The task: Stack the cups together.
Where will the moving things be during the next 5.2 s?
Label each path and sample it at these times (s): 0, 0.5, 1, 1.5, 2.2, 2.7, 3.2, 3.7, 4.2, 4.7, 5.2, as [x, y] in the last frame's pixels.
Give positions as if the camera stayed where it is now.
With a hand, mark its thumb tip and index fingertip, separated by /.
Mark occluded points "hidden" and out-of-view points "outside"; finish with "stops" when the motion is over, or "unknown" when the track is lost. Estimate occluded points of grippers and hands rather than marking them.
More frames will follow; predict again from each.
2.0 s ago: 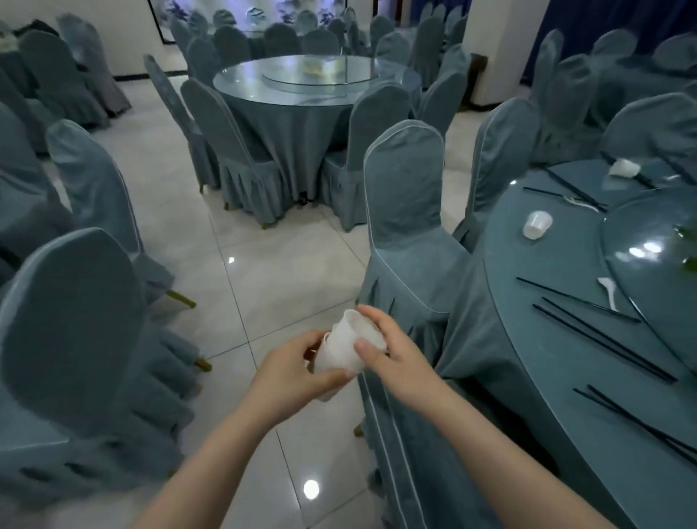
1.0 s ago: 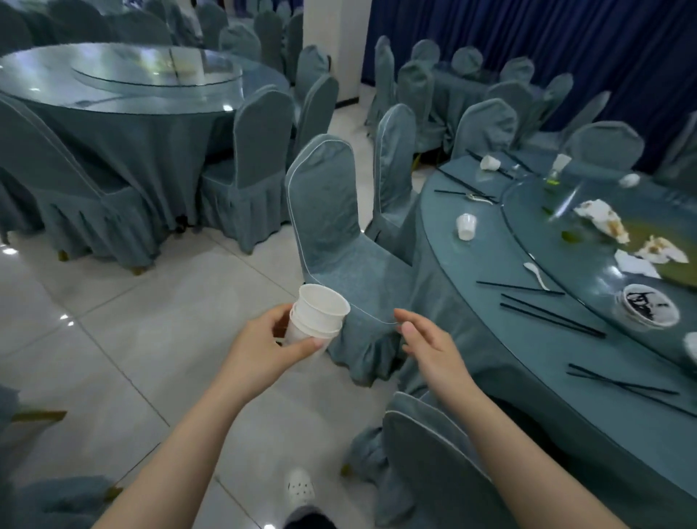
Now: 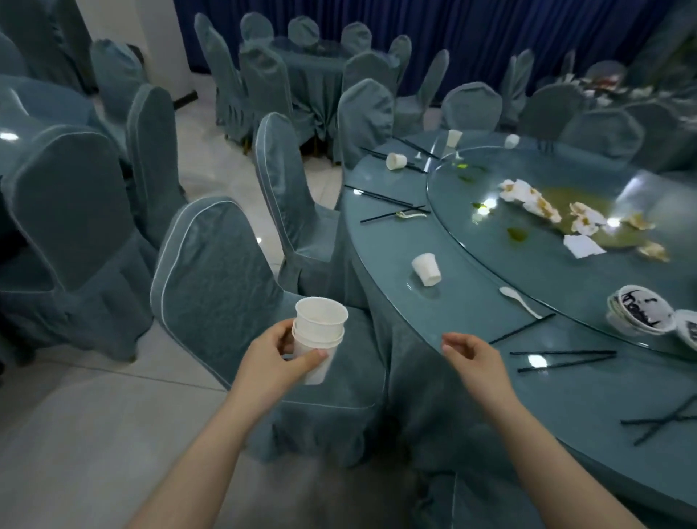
stack of white paper cups: [318, 338] [331, 267] [354, 231] [342, 219] [372, 219] [419, 219] [435, 228] [414, 225] [416, 228] [396, 220] [365, 208]
white paper cup: [426, 269] [426, 269] [424, 259] [413, 239] [395, 217] hidden hidden hidden hidden hidden hidden
white soup spoon: [517, 300] [517, 300] [517, 300] [517, 300] [517, 300] [517, 300] [517, 300] [517, 300] [517, 300] [481, 286] [420, 231]
left hand: [323, 355]/[309, 321] [331, 280]/[326, 257] [358, 240]/[351, 224] [342, 231]/[340, 212] [371, 233]/[379, 215] [410, 233]/[415, 215] [427, 243]/[432, 224] [410, 237]/[410, 222] [412, 239]/[412, 224] [391, 234]/[394, 215] [366, 220]/[360, 205]
right hand: [444, 347]/[443, 338] [436, 312]/[440, 303] [419, 260]/[438, 254] [406, 242]/[417, 226] [389, 224]/[402, 209] [446, 226]/[447, 223] [512, 303]/[514, 291] [509, 308]/[515, 302] [514, 310]/[531, 309] [495, 299]/[496, 300] [434, 236]/[435, 237]

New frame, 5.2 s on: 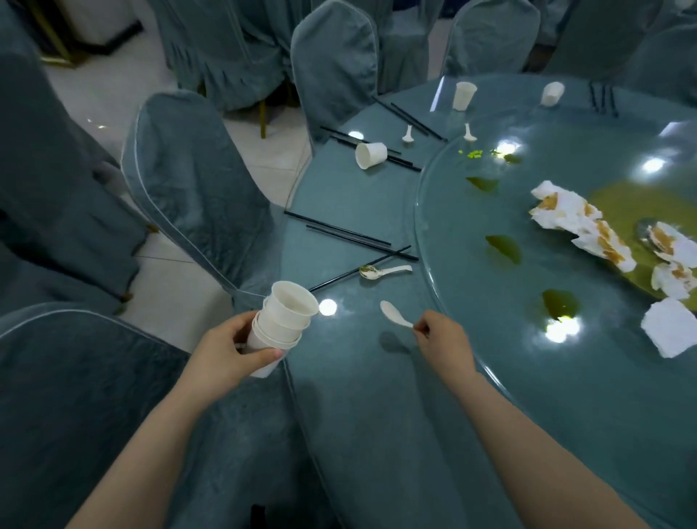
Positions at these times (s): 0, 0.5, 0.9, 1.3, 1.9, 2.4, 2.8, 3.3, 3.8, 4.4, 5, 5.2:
stack of white paper cups: [280, 325] [260, 297] [239, 300] [216, 330] [210, 357] [196, 358] [179, 395] outside outside hidden hidden hidden
white soup spoon: [395, 315] [369, 274] [367, 279] [371, 303] [360, 324] [373, 352] [382, 432] outside outside hidden hidden hidden
sauce-stained white soup spoon: [383, 272] [375, 280] [369, 287] [362, 318] hidden hidden hidden hidden hidden hidden hidden hidden
left hand: [280, 356]/[272, 317] [263, 327]/[252, 291] [242, 332]/[229, 294] [226, 363]/[208, 325] [222, 392]/[200, 354] [203, 394]/[187, 351] [171, 435]/[174, 379] outside outside unknown
right hand: [418, 329]/[419, 332] [395, 269]/[387, 272] [391, 281]/[384, 277] [382, 326]/[378, 315] [384, 319]/[375, 317] [396, 361]/[391, 366] [381, 473]/[380, 459] outside outside unknown

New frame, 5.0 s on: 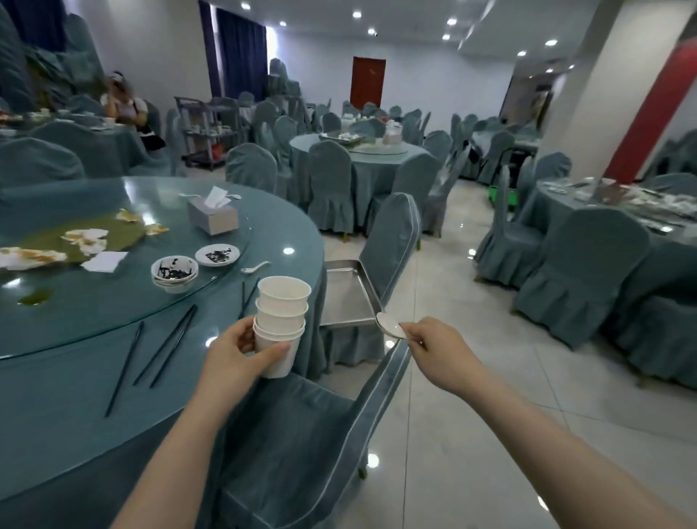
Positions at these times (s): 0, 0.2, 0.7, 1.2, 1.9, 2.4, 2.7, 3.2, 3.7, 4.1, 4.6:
stack of white paper cups: [280, 324] [337, 278] [362, 245] [300, 238] [276, 268] [282, 275] [291, 270] [372, 272] [596, 409] outside hidden
white soup spoon: [393, 326] [423, 285] [427, 244] [347, 225] [264, 251] [252, 269] [256, 274] [293, 288] [387, 367] outside hidden
left hand: [286, 348]/[272, 320] [342, 296]/[331, 277] [372, 255]/[358, 245] [311, 247]/[298, 238] [291, 271]/[274, 270] [294, 275]/[280, 277] [302, 273]/[289, 270] [379, 277]/[374, 272] [574, 400]/[608, 415] outside unknown
right hand: [412, 337]/[400, 346] [440, 294]/[430, 302] [438, 246]/[435, 252] [357, 226]/[361, 230] [274, 249]/[280, 249] [263, 265]/[261, 268] [265, 268]/[264, 274] [300, 286]/[299, 288] [384, 359]/[388, 361] [362, 509]/[379, 517] unknown

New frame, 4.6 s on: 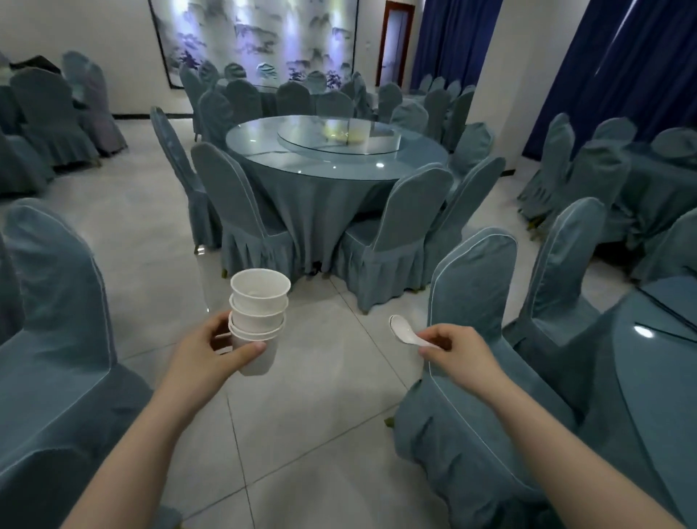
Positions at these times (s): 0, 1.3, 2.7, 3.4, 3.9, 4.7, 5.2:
stack of white paper cups: [258, 317] [438, 153] [599, 158] outside outside outside outside
white soup spoon: [407, 332] [481, 196] [650, 194] outside outside outside outside
left hand: [263, 346]/[253, 311] [433, 161]/[438, 151] [593, 162]/[601, 157] [687, 170]/outside outside outside outside
right hand: [419, 352]/[412, 340] [494, 206]/[490, 192] [640, 202]/[642, 201] [696, 221]/outside outside outside outside

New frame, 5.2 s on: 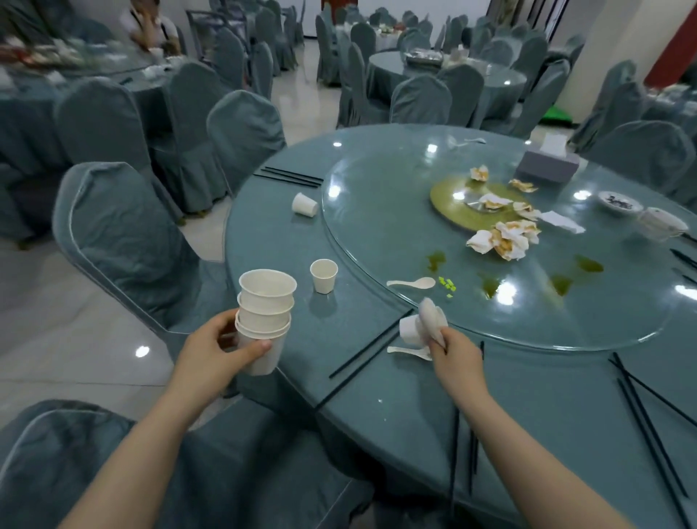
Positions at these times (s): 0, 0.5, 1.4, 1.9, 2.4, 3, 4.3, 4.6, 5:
stack of white paper cups: [264, 320] [182, 288] [130, 293] outside hidden hidden outside [49, 118] [112, 122]
white paper cup: [416, 328] [341, 259] [278, 266] [41, 305] hidden hidden hidden hidden hidden
white paper cup: [323, 276] [323, 276] [275, 281] [26, 346] hidden hidden hidden hidden hidden
white soup spoon: [432, 321] [339, 253] [284, 252] [66, 266] hidden outside [76, 183] [155, 182] [213, 205]
left hand: [268, 346]/[256, 312] [191, 313]/[175, 286] [147, 315]/[116, 292] outside unknown
right hand: [435, 343]/[434, 354] [348, 270]/[351, 276] [288, 269]/[296, 267] [47, 322]/[72, 324] unknown

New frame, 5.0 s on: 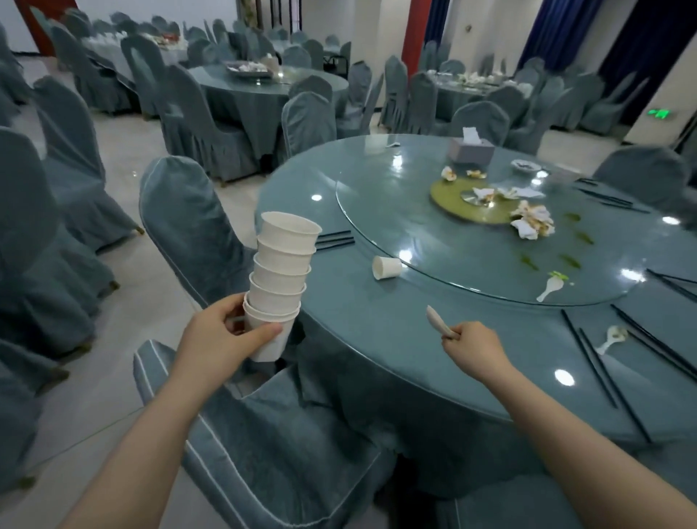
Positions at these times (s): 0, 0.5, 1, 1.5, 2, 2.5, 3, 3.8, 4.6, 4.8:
stack of white paper cups: [278, 285] [294, 264] [309, 259] [316, 272] [338, 275] [378, 289] [424, 251] [458, 218] [517, 236] [528, 242]
white paper cup: [387, 267] [387, 267] [384, 269] [365, 243] [368, 251] hidden hidden hidden hidden hidden
white soup spoon: [439, 322] [398, 289] [372, 267] [386, 226] [383, 242] [447, 259] [527, 273] [556, 282] [615, 321] [631, 338]
left hand: [279, 328]/[262, 297] [295, 295]/[283, 276] [314, 289]/[299, 270] [314, 306]/[301, 283] [326, 315]/[315, 288] [365, 326]/[355, 298] [408, 283]/[402, 259] [451, 237]/[447, 223] [507, 253]/[506, 240] [518, 258]/[517, 246]
right hand: [453, 339]/[454, 353] [419, 294]/[411, 295] [396, 271]/[385, 267] [381, 241]/[385, 247] [378, 262]/[395, 271] [437, 280]/[433, 263] [529, 284]/[519, 290] [559, 293]/[562, 297] [617, 333]/[613, 332] [637, 352]/[623, 356]

